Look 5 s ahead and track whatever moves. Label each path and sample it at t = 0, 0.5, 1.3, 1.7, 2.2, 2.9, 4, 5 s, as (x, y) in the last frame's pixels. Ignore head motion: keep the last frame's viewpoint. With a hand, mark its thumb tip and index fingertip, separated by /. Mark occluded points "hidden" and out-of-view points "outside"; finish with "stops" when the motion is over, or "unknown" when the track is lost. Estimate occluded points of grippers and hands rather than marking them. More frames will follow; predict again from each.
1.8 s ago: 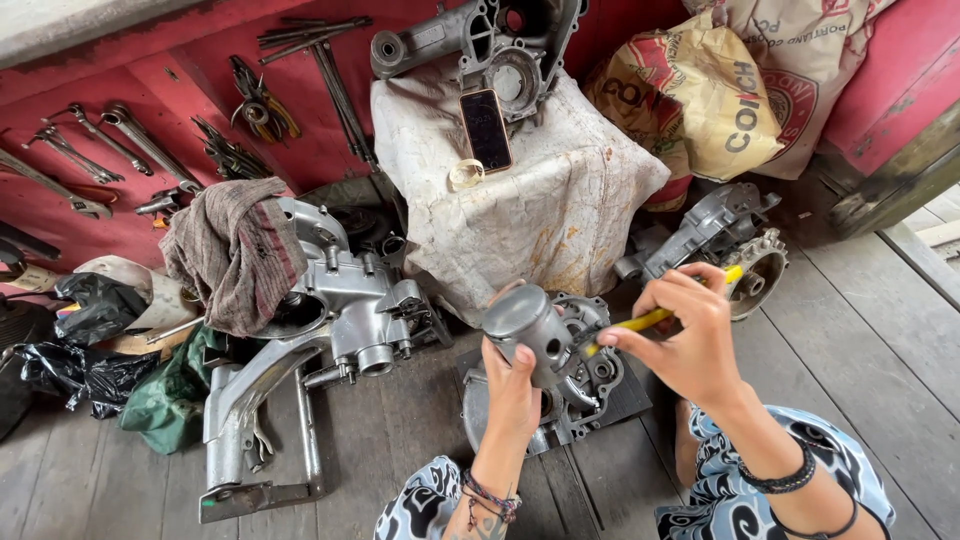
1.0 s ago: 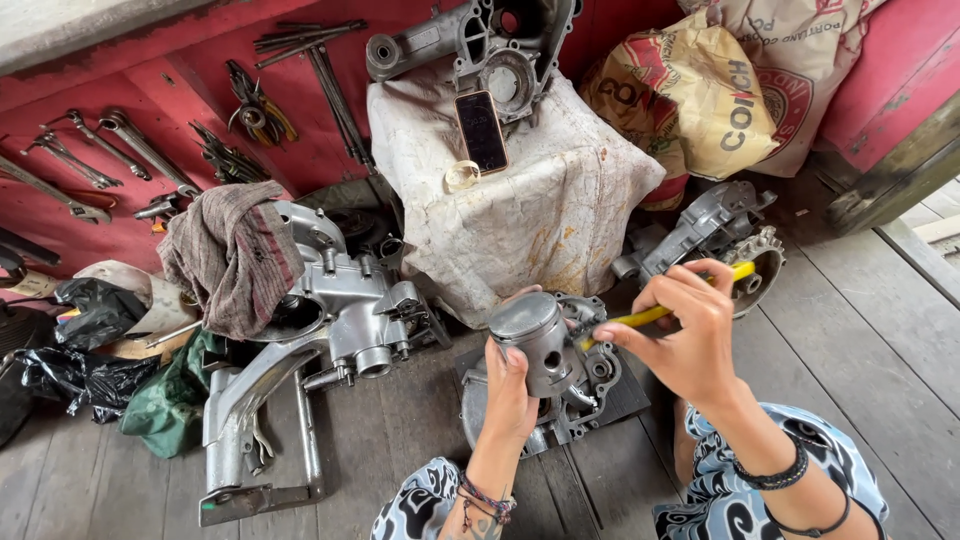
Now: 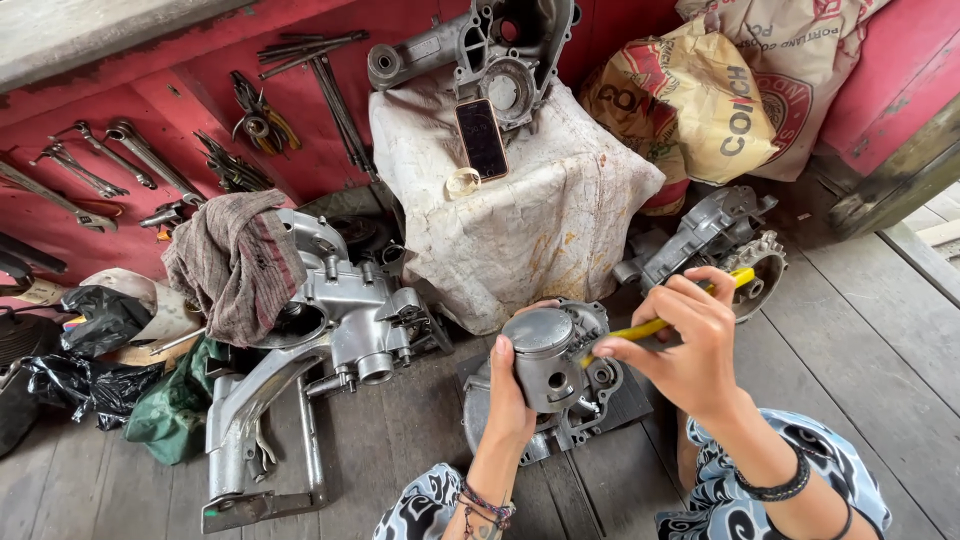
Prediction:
silver metal piston: (546, 357) (539, 361) (544, 360) (544, 364) (545, 365) (524, 365) (534, 385) (534, 385)
yellow-handled wire brush: (660, 321) (655, 325) (640, 330) (635, 330) (636, 336) (624, 354) (629, 344) (623, 344)
left hand: (506, 335)/(552, 308) (487, 333)/(549, 300) (494, 317)/(549, 293) (523, 314)/(536, 314) (513, 320)/(561, 305) (484, 322)/(548, 298) (493, 344)/(580, 314) (493, 339)/(578, 311)
right hand: (588, 353)/(639, 340) (582, 345)/(635, 336) (571, 356)/(621, 341) (565, 359)/(621, 347) (566, 372)/(618, 354) (555, 396)/(606, 376) (570, 373)/(618, 356) (571, 368)/(611, 357)

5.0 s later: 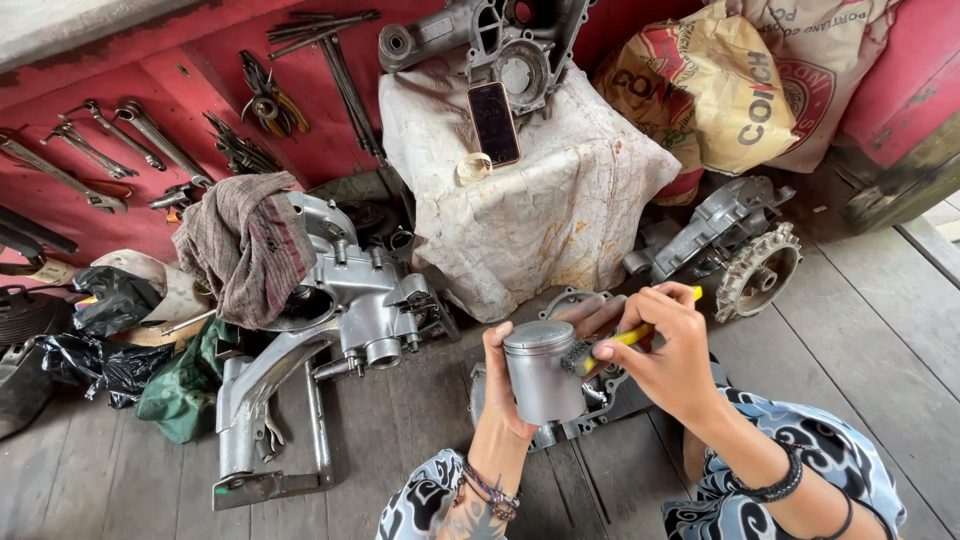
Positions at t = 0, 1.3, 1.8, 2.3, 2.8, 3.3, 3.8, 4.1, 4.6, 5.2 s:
silver metal piston: (545, 372) (550, 370) (555, 367) (553, 336) (547, 339) (549, 360) (561, 361) (560, 363) (556, 370) (552, 374)
yellow-handled wire brush: (638, 333) (647, 333) (642, 340) (646, 333) (652, 322) (663, 313) (642, 339) (652, 337) (662, 324) (667, 320)
left hand: (504, 325)/(592, 298) (510, 341)/(587, 291) (521, 338)/(585, 299) (555, 323)/(556, 290) (534, 322)/(544, 288) (512, 331)/(566, 294) (524, 330)/(579, 293) (523, 330)/(577, 294) (514, 338)/(585, 286) (511, 332)/(581, 288)
right hand: (583, 355)/(625, 346) (591, 362)/(636, 348) (583, 379)/(629, 357) (573, 359)/(630, 349) (580, 343)/(630, 331) (598, 334)/(648, 325) (573, 377)/(621, 353) (579, 372)/(632, 353) (598, 346)/(647, 337) (606, 337)/(650, 332)

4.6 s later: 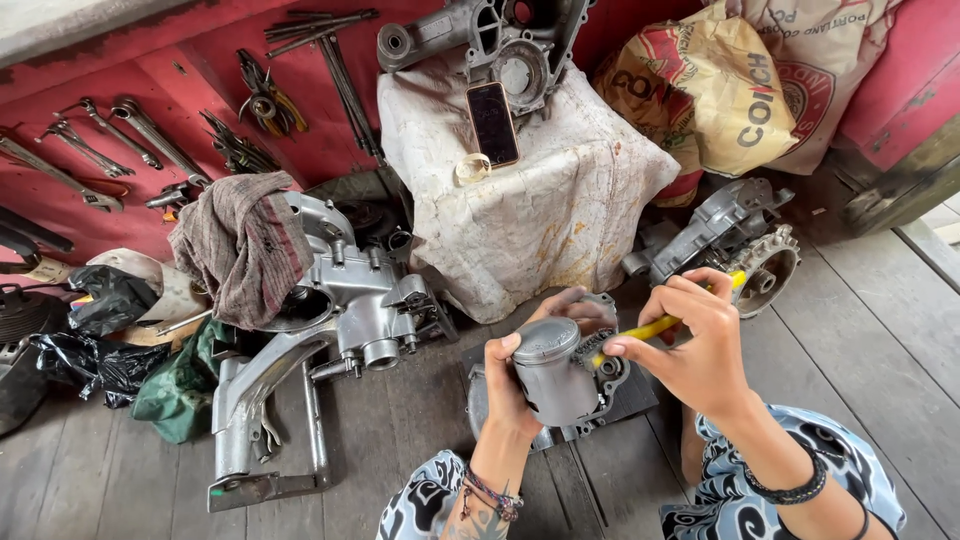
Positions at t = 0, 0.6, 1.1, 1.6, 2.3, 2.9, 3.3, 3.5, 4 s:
silver metal piston: (555, 370) (551, 374) (557, 371) (557, 361) (564, 378) (556, 382) (567, 362) (576, 351) (569, 352)
left hand: (513, 338)/(584, 286) (510, 332)/(579, 287) (531, 341)/(577, 287) (543, 329)/(560, 284) (540, 340)/(588, 295) (526, 339)/(586, 289) (551, 320)/(562, 280) (543, 318)/(566, 285) (548, 320)/(564, 296)
right hand: (598, 346)/(646, 337) (605, 337)/(649, 332) (602, 345)/(656, 336) (599, 335)/(660, 333) (592, 377)/(640, 359) (600, 349)/(649, 340) (594, 340)/(646, 332) (574, 357)/(630, 349) (586, 354)/(642, 347)

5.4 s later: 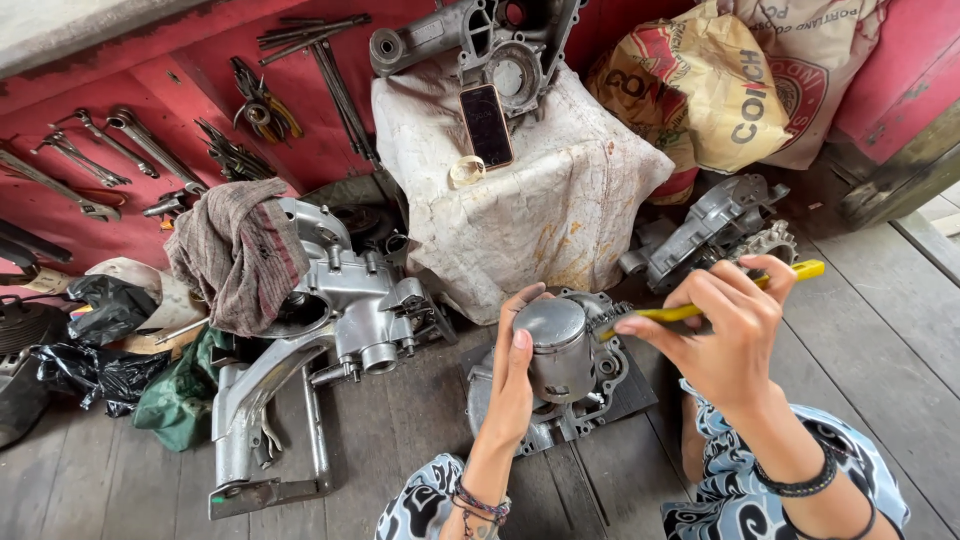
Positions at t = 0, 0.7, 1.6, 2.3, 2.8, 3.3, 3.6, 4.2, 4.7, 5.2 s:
silver metal piston: (558, 349) (558, 372) (563, 350) (555, 346) (553, 342) (545, 337) (536, 333) (534, 329) (549, 347) (537, 354)
yellow-handled wire brush: (702, 307) (654, 348) (645, 350) (684, 318) (664, 336) (650, 341) (649, 341) (644, 339) (646, 340) (634, 348)
left hand: (525, 327)/(542, 289) (512, 333)/(563, 292) (545, 348)/(570, 302) (541, 356)/(549, 289) (556, 346)/(544, 293) (504, 325)/(533, 286) (493, 319)/(526, 281) (504, 317)/(513, 283) (505, 306)/(549, 288) (495, 313)/(543, 293)
right hand: (609, 322)/(670, 323) (577, 380)/(633, 361) (568, 386)/(620, 371) (602, 336)/(661, 332) (586, 365)/(629, 352) (571, 370)/(623, 357) (573, 369)/(628, 356) (565, 364)/(620, 353) (573, 374)/(627, 357) (566, 380)/(622, 364)

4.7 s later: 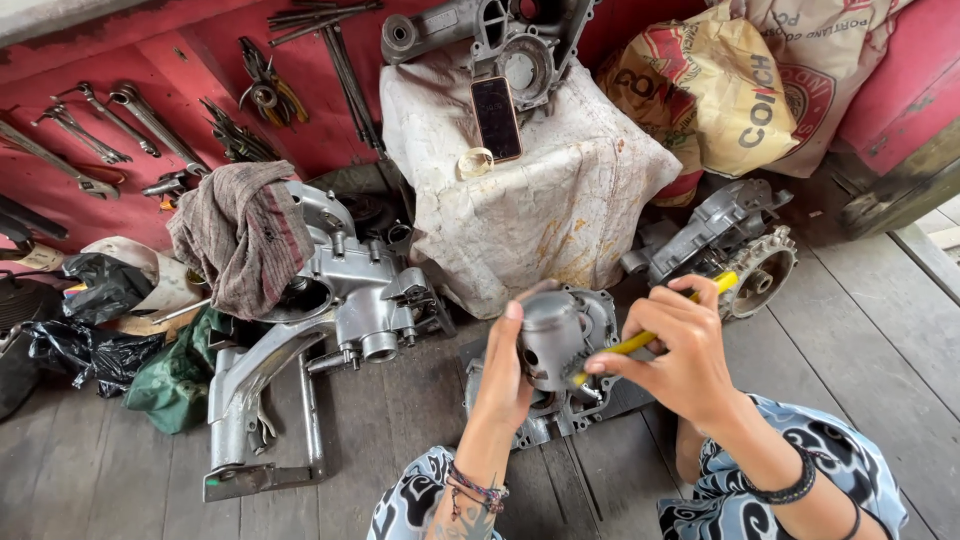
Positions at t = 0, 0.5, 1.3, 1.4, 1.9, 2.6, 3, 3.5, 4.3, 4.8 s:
silver metal piston: (554, 339) (541, 346) (534, 363) (531, 362) (541, 366) (543, 373) (536, 378) (546, 369) (532, 365) (524, 380)
yellow-handled wire brush: (651, 333) (638, 340) (636, 348) (639, 344) (640, 345) (643, 344) (647, 336) (645, 352) (632, 363) (630, 358)
left hand: (511, 297)/(554, 281) (500, 305)/(548, 287) (500, 314)/(557, 291) (500, 313)/(557, 291) (518, 314)/(571, 301) (524, 318)/(574, 302) (516, 320)/(568, 295) (516, 319)/(566, 292) (503, 315)/(555, 308) (505, 305)/(542, 329)
right hand: (577, 365)/(632, 349) (570, 371)/(626, 357) (568, 388)/(620, 364) (573, 378)/(619, 357) (575, 384)/(623, 361) (577, 378)/(623, 359) (587, 356)/(634, 347) (572, 387)/(623, 367) (567, 410)/(619, 383) (574, 406)/(622, 375)

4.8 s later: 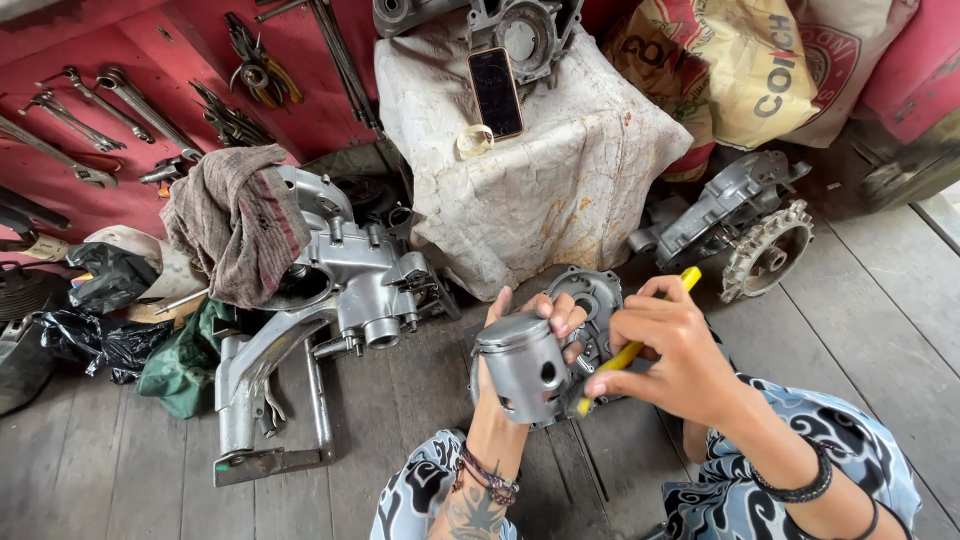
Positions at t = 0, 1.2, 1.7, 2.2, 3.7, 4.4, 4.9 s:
silver metal piston: (525, 366) (558, 325) (533, 317) (544, 321) (552, 339) (561, 349) (575, 370)
yellow-handled wire brush: (636, 345) (660, 329) (666, 317) (651, 332) (693, 301) (652, 352) (670, 335)
left hand: (506, 289)/(544, 314) (574, 311)/(540, 265) (541, 301)/(524, 274) (529, 296)/(524, 265) (514, 302)/(527, 260) (537, 354)/(558, 294) (574, 402)/(568, 298)
right hand: (576, 395)/(627, 361) (578, 352)/(632, 340) (583, 341)/(642, 331) (571, 366)/(622, 346) (612, 315)/(670, 312) (601, 359)/(643, 369) (616, 335)/(655, 345)

